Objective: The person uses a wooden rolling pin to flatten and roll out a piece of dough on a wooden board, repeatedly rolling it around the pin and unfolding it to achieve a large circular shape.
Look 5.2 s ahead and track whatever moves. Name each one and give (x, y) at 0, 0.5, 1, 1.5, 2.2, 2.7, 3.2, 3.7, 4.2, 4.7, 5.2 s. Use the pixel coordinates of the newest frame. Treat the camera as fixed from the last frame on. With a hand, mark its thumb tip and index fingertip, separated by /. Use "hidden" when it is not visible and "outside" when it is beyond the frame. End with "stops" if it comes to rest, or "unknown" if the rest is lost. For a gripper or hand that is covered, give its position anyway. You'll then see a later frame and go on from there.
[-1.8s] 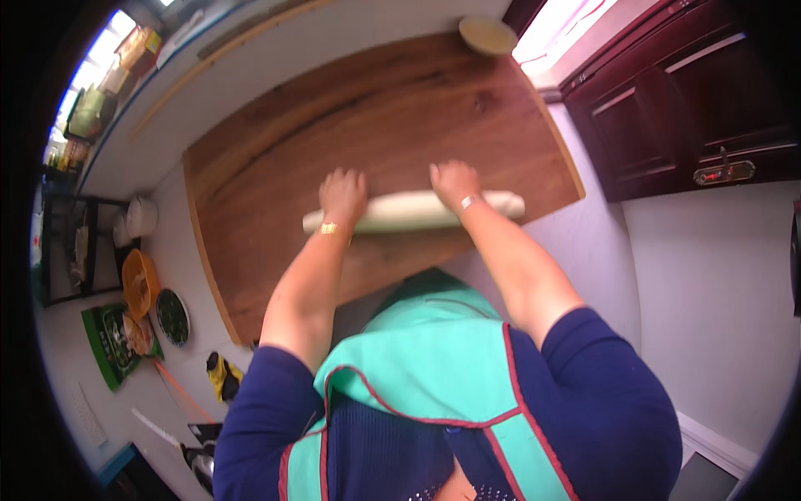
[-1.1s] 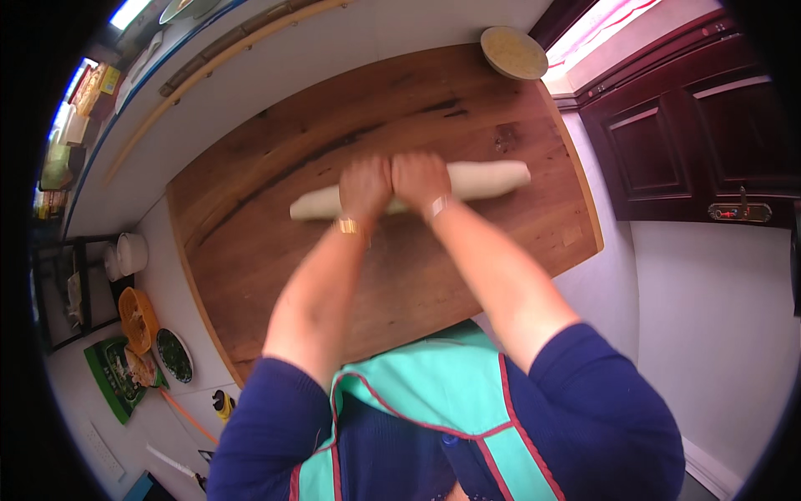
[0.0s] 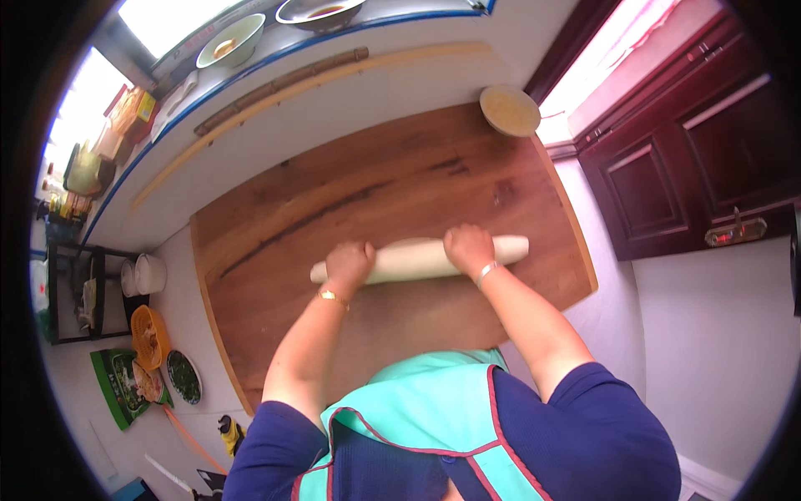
pale dough sheet: (414, 259) (430, 314) (426, 248) (414, 179) (417, 304) (422, 325) (421, 265) (416, 215) (421, 148) (410, 215) (373, 245)
left hand: (364, 239)/(358, 248) (420, 306)/(417, 288) (408, 244)/(403, 232) (367, 185)/(362, 187) (370, 285)/(364, 289) (413, 309)/(412, 301) (405, 257)/(403, 255) (363, 201)/(357, 205) (371, 135)/(366, 132) (390, 178)/(384, 181) (320, 309)/(310, 280)
right hand: (448, 234)/(454, 240) (430, 307)/(431, 289) (420, 245)/(423, 230) (450, 164)/(450, 162) (459, 285)/(462, 291) (418, 314)/(421, 306) (422, 262)/(425, 259) (462, 205)/(465, 198) (469, 161)/(480, 149) (430, 305)/(427, 283) (364, 360)/(351, 332)

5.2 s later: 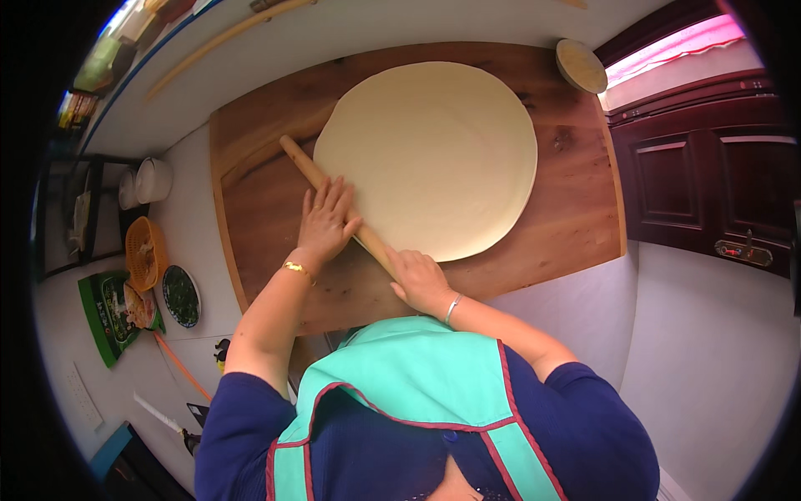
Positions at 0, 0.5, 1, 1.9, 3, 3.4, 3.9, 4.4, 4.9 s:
pale dough sheet: (428, 159) (425, 165) (436, 130) (434, 138) (433, 155) (427, 119) (424, 96) (444, 197) (447, 232)
wooden rolling pin: (354, 223) (422, 135) (430, 177) (426, 200) (426, 230) hidden hidden hidden hidden
left hand: (356, 219)/(350, 187) (405, 246)/(406, 250) (444, 146)/(440, 131) (432, 210)/(432, 181) (435, 220)/(434, 189) (420, 144)/(412, 125) (381, 81)/(373, 75) (400, 178)/(393, 184) (437, 225)/(432, 207)
right hand: (398, 281)/(390, 248) (487, 186)/(491, 165) (523, 165)/(512, 163) (442, 204)/(443, 176) (444, 253)/(443, 224) (431, 135)/(436, 112) (463, 78)/(464, 66) (486, 180)/(488, 184) (442, 230)/(442, 208)

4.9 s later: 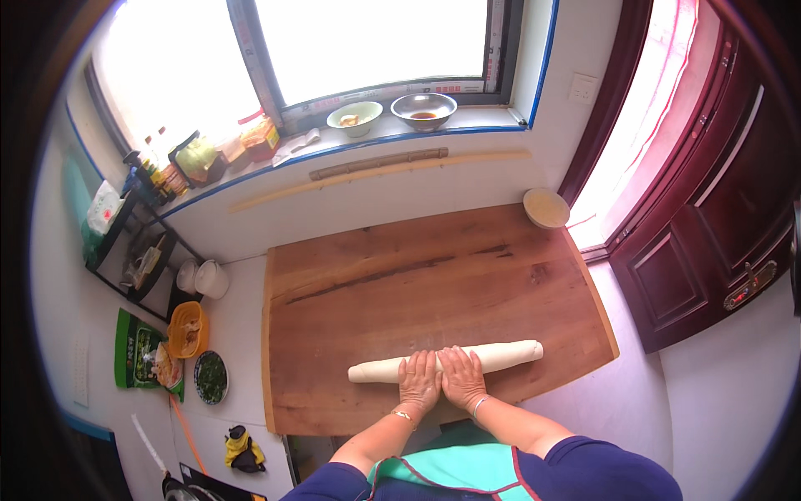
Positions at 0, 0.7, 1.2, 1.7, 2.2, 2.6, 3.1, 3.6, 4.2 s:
pale dough sheet: (446, 362) (430, 287) (420, 251) (447, 391) (447, 339) (445, 301) (433, 263) (438, 279) (458, 377)
left hand: (436, 354)/(431, 339) (406, 279)/(402, 275) (394, 245)/(392, 250) (417, 363)/(412, 367) (435, 343)/(432, 335) (425, 302)/(424, 301) (393, 263)/(391, 264) (395, 260)/(390, 270) (449, 362)/(448, 353)
right hand: (439, 358)/(437, 339) (449, 271)/(450, 265) (440, 238)/(445, 245) (473, 360)/(478, 367) (440, 341)/(443, 337) (445, 299)/(447, 295) (466, 253)/(468, 257) (472, 254)/(479, 266) (455, 362)/(458, 358)

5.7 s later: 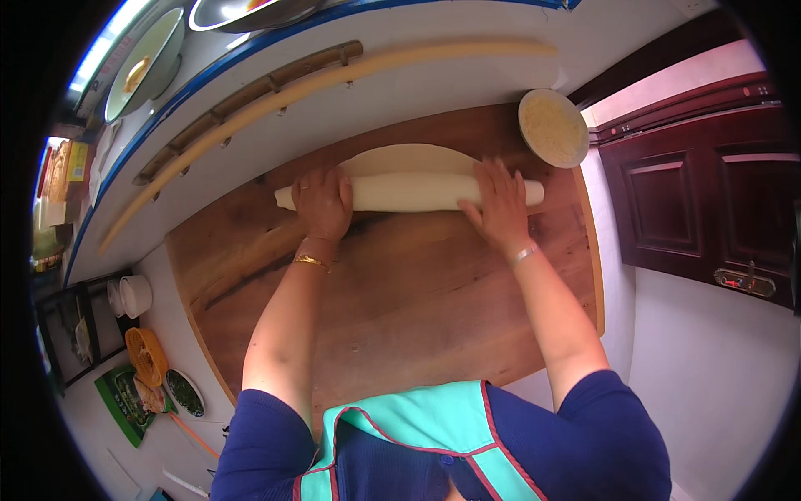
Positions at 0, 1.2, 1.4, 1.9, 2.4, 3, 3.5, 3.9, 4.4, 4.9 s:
pale dough sheet: (408, 183) (358, 304) (358, 304) (365, 288) (363, 252) (365, 291) (366, 280) (353, 238) (339, 195) (400, 354)
wooden rolling pin: hidden (299, 364) (299, 361) (357, 318) (367, 334) (379, 353) (377, 337) hidden hidden hidden
left hand: (348, 167)/(342, 163) (298, 364)/(281, 342) (278, 369)/(258, 357) (401, 356)/(405, 350) (358, 278)/(345, 249) (383, 358)/(372, 335) (367, 319)/(362, 296) (343, 268)/(335, 245) (281, 184)/(278, 186) (348, 333)/(343, 335)
right hand: (466, 197)/(481, 167) (349, 395)/(333, 379) (373, 384)/(358, 369) (433, 300)/(412, 293) (404, 288)/(395, 268) (390, 355)/(384, 333) (384, 352)/(377, 330) (352, 273)/(344, 247) (377, 170)/(384, 168) (437, 323)/(444, 319)

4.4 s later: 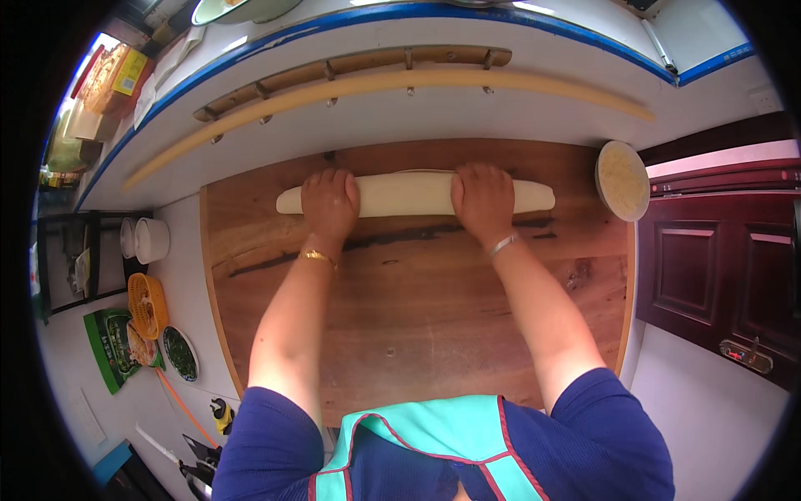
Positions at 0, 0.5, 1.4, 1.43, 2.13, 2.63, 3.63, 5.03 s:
pale dough sheet: (408, 194) (428, 365) (421, 276) (421, 261) (403, 178) (426, 387) (427, 282) (432, 379)
left hand: (352, 167)/(346, 169) (381, 335)/(373, 335) (392, 275)/(389, 258) (388, 266)/(385, 256) (354, 162)/(346, 172) (384, 354)/(379, 352) (381, 280)/(376, 269) (388, 356)/(382, 355)
right hand: (456, 180)/(462, 179) (474, 342)/(479, 340) (406, 284)/(401, 264) (410, 273)/(405, 253) (435, 158)/(443, 164) (459, 360)/(463, 360) (467, 280)/(471, 265) (478, 364)/(479, 365)

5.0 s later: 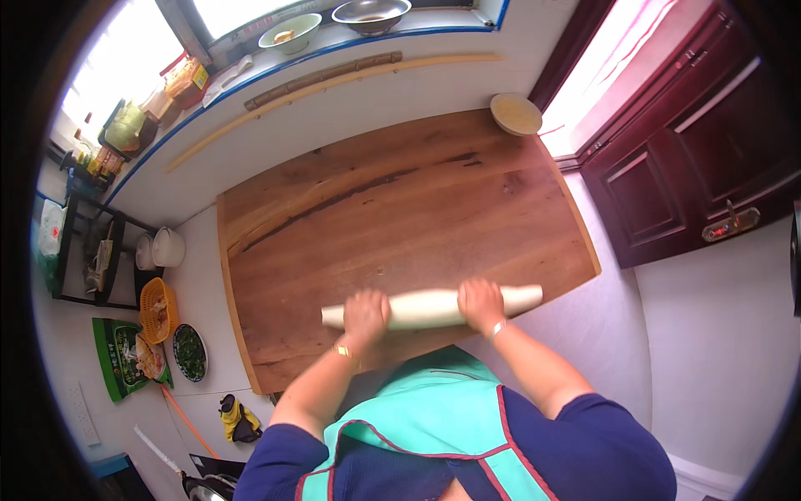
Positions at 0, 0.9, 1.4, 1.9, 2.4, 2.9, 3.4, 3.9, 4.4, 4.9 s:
pale dough sheet: (427, 308) (431, 232) (420, 179) (428, 206) (432, 185) (434, 210) (398, 234) (400, 237) (401, 207) (403, 227)
wooden rolling pin: hidden hidden hidden hidden hidden hidden (331, 301) (386, 214) (403, 253) (419, 291)
left hand: (382, 288)/(377, 291) (414, 213)/(411, 213) (375, 175)/(370, 177) (379, 184)/(377, 185) (391, 171)/(387, 172) (408, 180)/(404, 176) (323, 299)/(315, 275) (383, 315)/(384, 319) (395, 217)/(386, 206) (417, 311)/(410, 281)
right hand: (461, 278)/(464, 284) (424, 217)/(425, 216) (456, 177)/(456, 174) (461, 173)/(461, 173) (467, 214)/(465, 187) (410, 284)/(407, 250) (368, 343)/(359, 315) (450, 241)/(439, 223) (458, 208)/(453, 208) (429, 308)/(423, 283)

